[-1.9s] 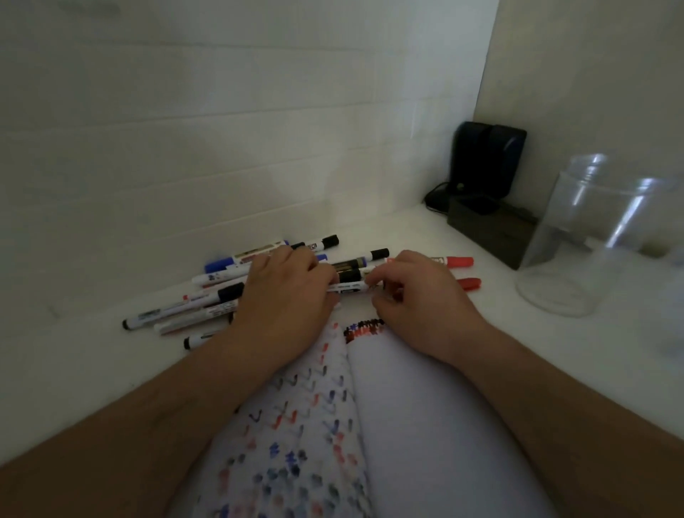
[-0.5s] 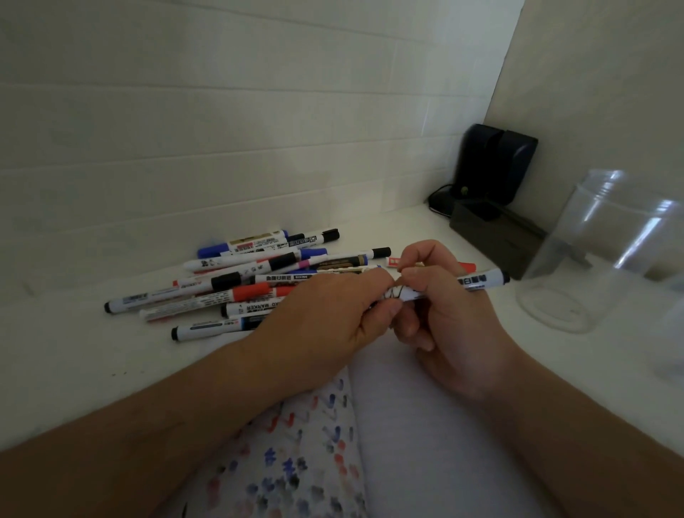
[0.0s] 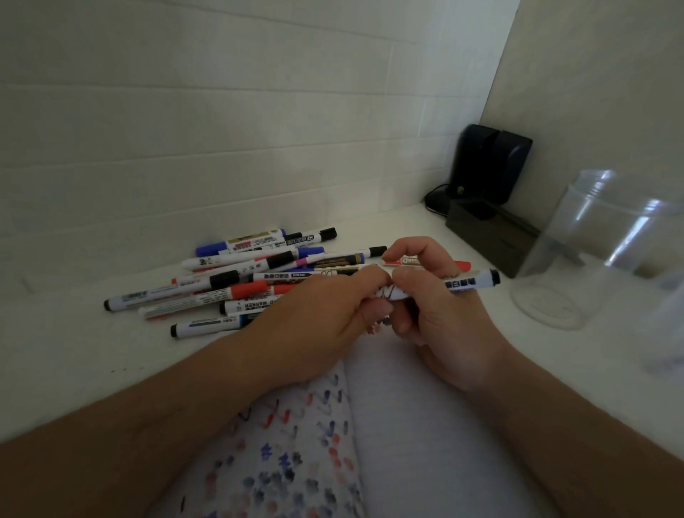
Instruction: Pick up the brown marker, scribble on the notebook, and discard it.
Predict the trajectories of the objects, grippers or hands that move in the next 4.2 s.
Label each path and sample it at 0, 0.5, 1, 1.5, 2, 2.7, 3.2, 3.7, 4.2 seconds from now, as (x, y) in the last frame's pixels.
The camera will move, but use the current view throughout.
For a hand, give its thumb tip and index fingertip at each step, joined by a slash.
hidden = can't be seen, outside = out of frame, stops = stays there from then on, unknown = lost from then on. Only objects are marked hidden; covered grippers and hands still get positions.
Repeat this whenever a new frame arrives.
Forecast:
white whiteboard marker with brown label and black cap: (422, 287) (443, 290) (434, 294) (436, 295) (436, 298) (447, 270) (414, 279) (394, 271) (371, 270)
left hand: (394, 302)/(400, 288) (396, 366)/(371, 324) (394, 366)/(368, 324) (394, 365)/(368, 325) (396, 366)/(368, 325) (355, 282)/(365, 252) (370, 296)/(368, 279) (355, 269)/(363, 262) (322, 238)/(335, 259)
right hand: (392, 269)/(385, 263) (393, 304)/(408, 306) (392, 312)/(409, 314) (393, 312)/(410, 316) (394, 307)/(408, 313) (450, 261)/(434, 267) (416, 269)/(423, 273) (406, 274)/(395, 262) (410, 251)/(394, 303)

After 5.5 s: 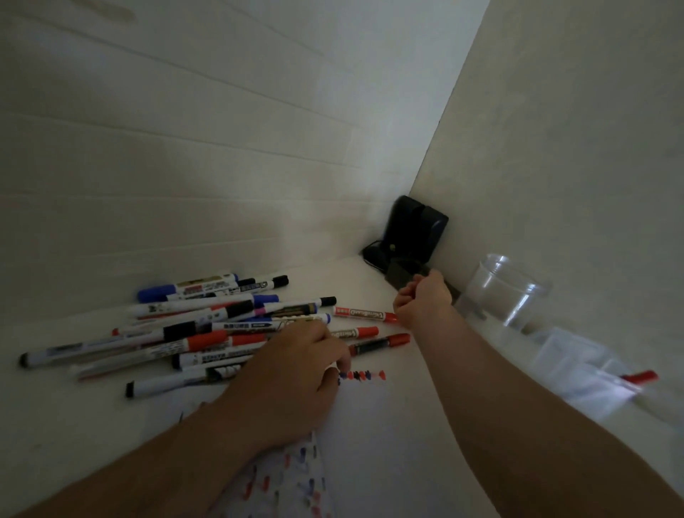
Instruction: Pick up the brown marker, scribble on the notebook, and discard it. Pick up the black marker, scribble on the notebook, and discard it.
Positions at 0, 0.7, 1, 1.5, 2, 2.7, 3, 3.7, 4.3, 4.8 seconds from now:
black marker with red cap: (376, 344) (399, 357) (412, 342) (400, 363) (398, 358) (389, 362) (391, 359) (391, 358) (364, 359) (361, 356)
left hand: (337, 363)/(351, 371) (322, 365)/(350, 334) (360, 354)/(363, 324) (372, 369)/(362, 334) (364, 409)/(341, 368) (360, 409)/(340, 365) (361, 409)/(340, 368) (354, 400)/(337, 357) (332, 368)/(335, 355) (353, 364)/(348, 348)
right hand: (426, 275)/(413, 277) (384, 351)/(379, 346) (375, 331)/(384, 335) (379, 346)/(366, 336) (356, 365)/(367, 368) (351, 369)/(363, 373) (355, 365)/(367, 370) (353, 366)/(366, 369) (381, 347)/(361, 347) (366, 356)/(371, 359)

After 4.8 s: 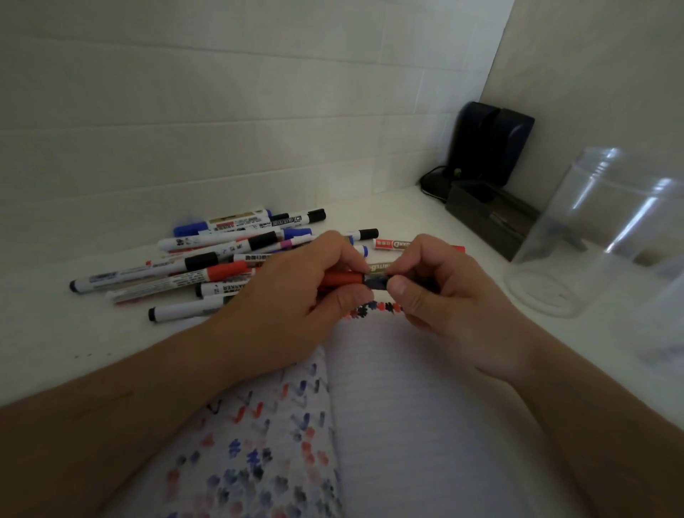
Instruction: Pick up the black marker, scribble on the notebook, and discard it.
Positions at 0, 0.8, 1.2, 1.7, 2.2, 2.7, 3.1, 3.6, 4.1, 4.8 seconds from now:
black marker with red cap: (378, 281) (610, 432) outside outside hidden hidden hidden hidden hidden hidden
black-and-white barrel marker with black cap: (208, 307) (208, 307) (208, 307) (208, 307) (208, 307) (208, 307) (285, 260) (410, 247) (408, 274) (415, 273)
left hand: (369, 290)/(368, 273) (589, 446)/(582, 427) outside outside (444, 335)/(456, 323) (273, 291)/(263, 286) (268, 262)/(275, 259) (385, 298)/(391, 285) (364, 296)/(369, 281) (380, 291)/(378, 284)
right hand: (391, 284)/(397, 287) (646, 474)/(664, 463) outside outside (527, 356)/(523, 311) (332, 301)/(326, 295) (332, 292)/(328, 270) (386, 233)/(364, 251) (386, 249)/(381, 284) (371, 247)/(364, 234)

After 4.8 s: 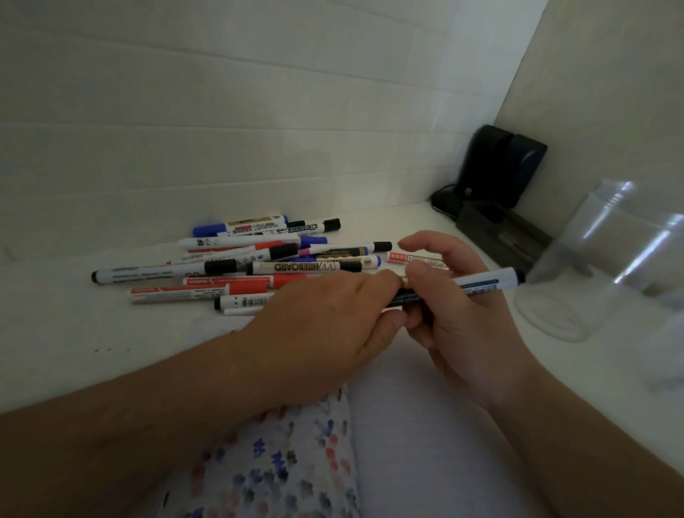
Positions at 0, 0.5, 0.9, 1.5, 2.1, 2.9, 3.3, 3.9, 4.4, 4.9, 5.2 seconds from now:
black-and-white barrel marker with black cap: (440, 289) (465, 283) (463, 296) (443, 300) (448, 300) (447, 300) (459, 284) (420, 285) (392, 294) (388, 304) (435, 352)
left hand: (405, 305)/(399, 297) (419, 321)/(417, 276) (413, 371)/(379, 316) (407, 368)/(375, 313) (408, 370)/(377, 314) (403, 358)/(383, 298) (365, 299)/(363, 275) (368, 295)/(370, 280) (344, 258)/(339, 288) (375, 286)/(356, 302) (413, 344)/(403, 346)
right hand: (398, 262)/(393, 249) (428, 263)/(409, 225) (405, 304)/(421, 304) (398, 310)/(415, 317) (404, 311)/(423, 316) (400, 312)/(421, 320) (453, 273)/(431, 276) (415, 277)/(434, 282) (398, 297)/(397, 296) (381, 302)/(385, 302) (434, 346)/(440, 349)

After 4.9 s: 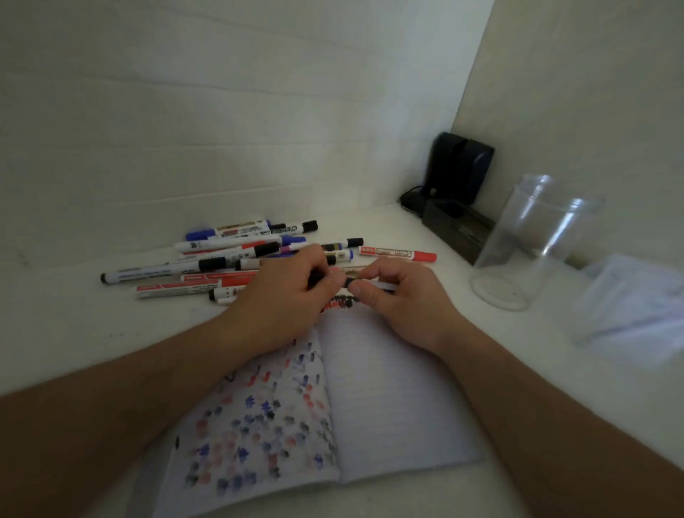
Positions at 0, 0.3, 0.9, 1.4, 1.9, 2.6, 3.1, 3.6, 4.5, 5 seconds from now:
black-and-white barrel marker with black cap: (353, 282) (386, 312) outside outside hidden hidden hidden hidden hidden hidden
white whiteboard marker with black cap: (231, 294) hidden hidden hidden hidden (300, 259) (378, 259) (357, 276) (391, 268) (392, 275)
left hand: (342, 270)/(328, 284) (373, 312)/(365, 314) outside outside (373, 308)/(389, 299) (302, 274)/(290, 264) (354, 282)/(347, 248) (338, 289)/(339, 296) (349, 350)/(344, 300) (353, 347)/(345, 299)
right hand: (350, 284)/(353, 284) (390, 313)/(396, 316) outside outside (475, 326)/(470, 306) (315, 269)/(312, 247) (356, 257)/(348, 260) (332, 266)/(339, 268) (357, 258)/(361, 288) (359, 292)/(372, 296)

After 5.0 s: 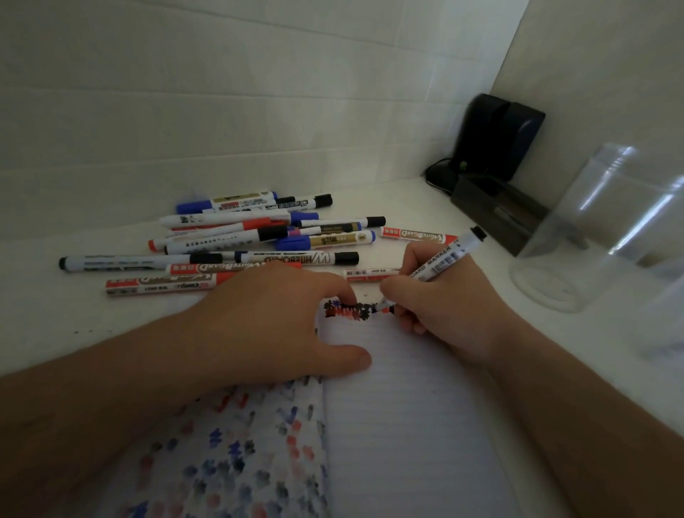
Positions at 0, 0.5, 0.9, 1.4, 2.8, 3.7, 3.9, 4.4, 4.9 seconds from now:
white whiteboard marker with black cap: (433, 268) (432, 270) (434, 269) (432, 268) (411, 254) (368, 265) (354, 252) (423, 304) outside
left hand: (382, 360)/(368, 294) (383, 360)/(368, 294) (383, 360)/(367, 294) (382, 359)/(366, 291) (341, 289)/(333, 274) (319, 225)/(318, 262) (304, 204)/(306, 244) (398, 309)/(394, 308) outside
right hand: (385, 285)/(402, 291) (383, 287)/(405, 294) (385, 286)/(407, 289) (387, 288)/(410, 290) (392, 242)/(411, 259) (390, 253)/(377, 258) (370, 250)/(362, 253) (433, 315)/(431, 296) outside

